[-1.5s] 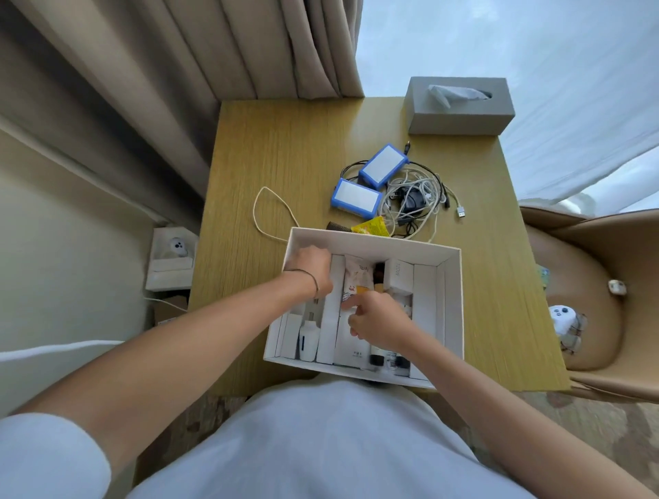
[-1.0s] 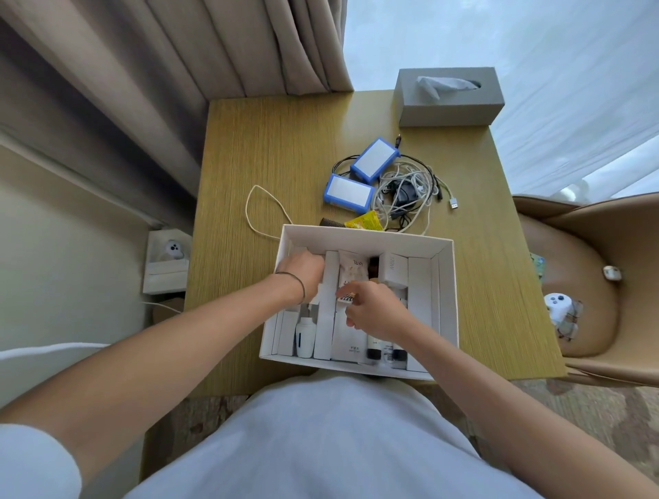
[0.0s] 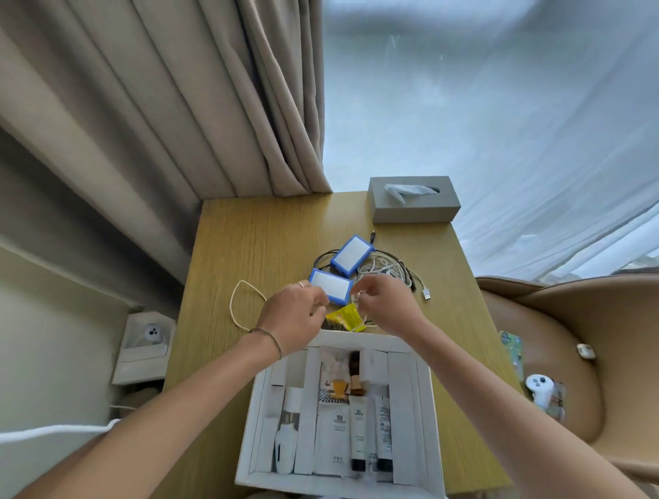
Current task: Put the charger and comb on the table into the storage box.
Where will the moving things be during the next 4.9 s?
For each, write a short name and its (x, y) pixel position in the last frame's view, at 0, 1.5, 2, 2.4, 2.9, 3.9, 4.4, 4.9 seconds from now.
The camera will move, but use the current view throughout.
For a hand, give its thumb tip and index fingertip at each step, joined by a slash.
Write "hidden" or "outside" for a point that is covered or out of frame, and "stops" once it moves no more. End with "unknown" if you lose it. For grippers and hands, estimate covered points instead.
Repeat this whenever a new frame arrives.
yellow sachet: (347, 318) (368, 285) (386, 296) (379, 315) (350, 362) (327, 440) stops
black comb: hidden (353, 329) (352, 333) (339, 329) (300, 292) (332, 391) (348, 411) (346, 402)
left hand: (321, 303)/(326, 302) (336, 311)/(339, 303) (333, 313)/(339, 309) (326, 319)/(323, 318) (303, 291)/(302, 289) (328, 388)/(325, 387) (347, 408)/(343, 411) (352, 387)/(353, 394)
right hand: (365, 296)/(350, 295) (388, 277)/(389, 278) (397, 283)/(394, 279) (383, 306)/(383, 289) (364, 371)/(365, 357) (348, 418)/(362, 440) (376, 410)/(370, 418) (380, 379)/(373, 388)

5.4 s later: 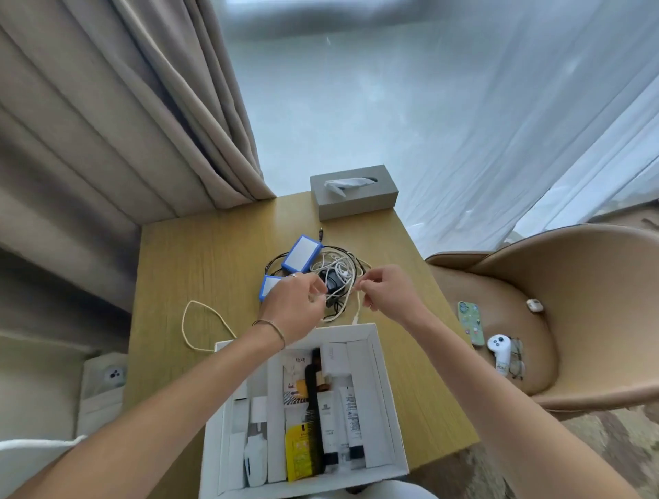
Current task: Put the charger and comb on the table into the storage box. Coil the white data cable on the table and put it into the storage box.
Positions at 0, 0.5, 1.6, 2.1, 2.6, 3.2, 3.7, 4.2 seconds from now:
white data cable: (336, 278) (337, 282) (245, 234) (274, 257) (180, 219) (239, 245) (194, 244) (204, 261)
left hand: (320, 293)/(325, 291) (344, 260)/(331, 265) (225, 163)/(233, 162) (282, 250)/(263, 276) (52, 160)/(117, 174) (245, 250)/(227, 256) (126, 187)/(136, 228) (201, 249)/(221, 250)
right hand: (362, 283)/(357, 293) (377, 268)/(369, 273) (296, 255)/(304, 271) (242, 207)/(274, 247) (265, 275)/(273, 293) (230, 233)/(246, 259) (246, 243)/(258, 268) (212, 216)/(209, 239)

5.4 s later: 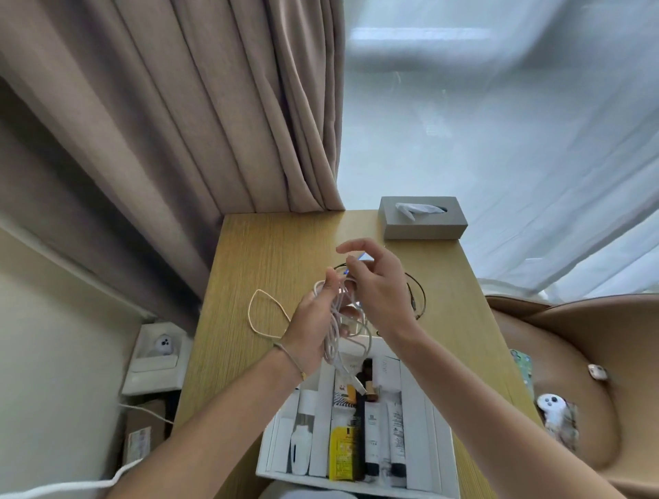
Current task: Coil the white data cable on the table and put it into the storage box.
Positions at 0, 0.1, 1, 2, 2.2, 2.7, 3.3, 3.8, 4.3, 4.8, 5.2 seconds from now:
white data cable: (342, 324) (346, 332) (369, 431) stops
white data cable: (375, 301) (375, 301) (375, 301) (375, 301) (375, 301) (382, 295) (351, 261) (305, 244) (312, 261) (346, 283) (341, 285)
left hand: (336, 267)/(357, 283) (338, 272)/(365, 288) (382, 400)/(380, 410) (380, 348)/(376, 351) (364, 304)/(355, 317) (366, 312)/(364, 320) (357, 215)/(365, 237) (298, 190)/(285, 194) (341, 248)/(322, 239) (367, 270)/(378, 267) (362, 273)/(370, 272)
right hand: (350, 260)/(338, 255) (350, 271)/(336, 265) (407, 346)/(394, 337) (409, 327)/(399, 321) (406, 312)/(395, 305) (408, 311)/(399, 301) (333, 307)/(331, 259) (291, 302)/(280, 294) (352, 273)/(343, 262) (350, 255)/(342, 244) (358, 280)/(339, 230)

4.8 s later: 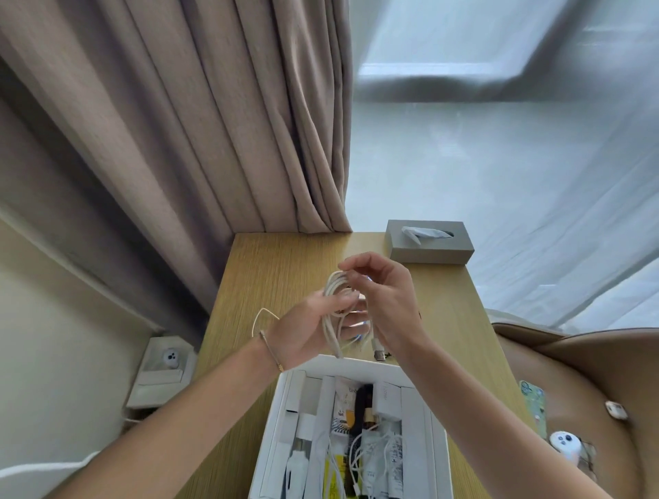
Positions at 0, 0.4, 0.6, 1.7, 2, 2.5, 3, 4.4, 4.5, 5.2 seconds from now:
white data cable: (342, 309) (338, 311) (333, 309) (327, 381) (356, 424) (388, 432) (376, 449) stops
thin cream-white data cable: (263, 317) (263, 317) (263, 317) (263, 317) (263, 317) (263, 317) (263, 317) (328, 333) (326, 329) (284, 266)
left hand: (364, 296)/(376, 293) (360, 299)/(369, 298) (354, 301)/(361, 298) (340, 358)/(336, 347) (366, 403)/(363, 395) (396, 431)/(386, 414) (386, 388)/(385, 378) (356, 301)/(341, 314) (348, 289)/(328, 304) (262, 198)/(277, 210)
right hand: (349, 280)/(342, 269) (357, 305)/(340, 256) (352, 295)/(344, 257) (372, 383)/(364, 394) (405, 405)/(395, 413) (403, 401)/(394, 409) (400, 371)/(391, 378) (359, 302)/(353, 297) (354, 294)/(351, 306) (292, 295)/(278, 316)

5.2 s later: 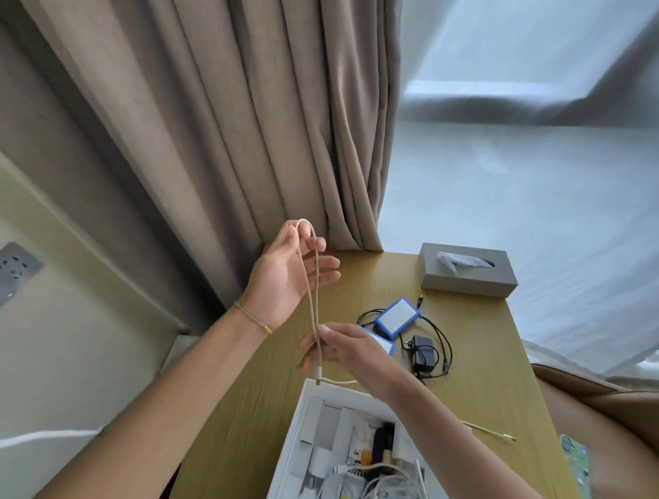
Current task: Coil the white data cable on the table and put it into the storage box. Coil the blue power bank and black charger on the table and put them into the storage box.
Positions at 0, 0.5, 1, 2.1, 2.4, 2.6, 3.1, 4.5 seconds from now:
thin cream-white data cable: (312, 298) (311, 324) (347, 322) (351, 389) (369, 448) (364, 454) (360, 479) outside
left hand: (296, 226)/(310, 241) (274, 236)/(289, 241) (367, 304)/(363, 340) (328, 375)/(349, 390) (355, 435)/(349, 462) (364, 473)/(352, 477) (349, 482)/(344, 465) (363, 358)/(375, 341)
right hand: (318, 327)/(301, 349) (406, 324)/(403, 340) (364, 295)/(376, 300) (421, 398)/(411, 416) (389, 431)/(379, 439) (371, 454)/(371, 463) (375, 465)/(373, 477) (416, 351)/(407, 338)

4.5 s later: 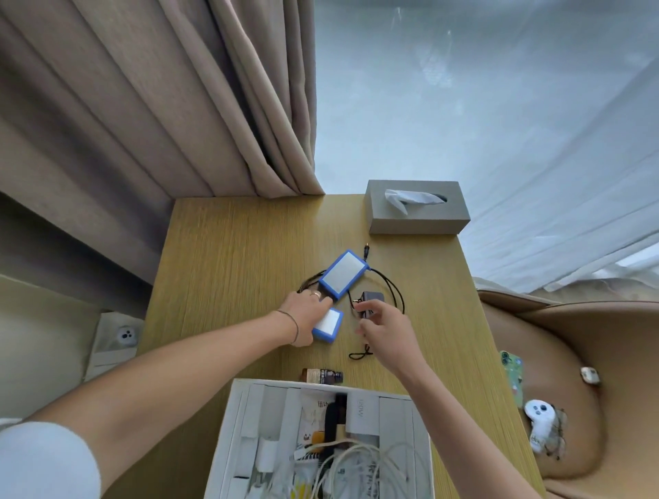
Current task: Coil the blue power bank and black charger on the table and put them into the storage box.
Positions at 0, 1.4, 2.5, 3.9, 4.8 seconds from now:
blue power bank: (322, 322) (268, 327) (272, 460) (268, 425) (268, 425)
left hand: (308, 329)/(321, 307) (254, 323)/(276, 302) (219, 437)/(226, 454) (224, 430)/(226, 399) (331, 303)/(327, 282)
right hand: (365, 320)/(354, 305) (295, 281)/(287, 317) (267, 495)/(287, 489) (309, 430)/(326, 448) (381, 311)/(370, 307)

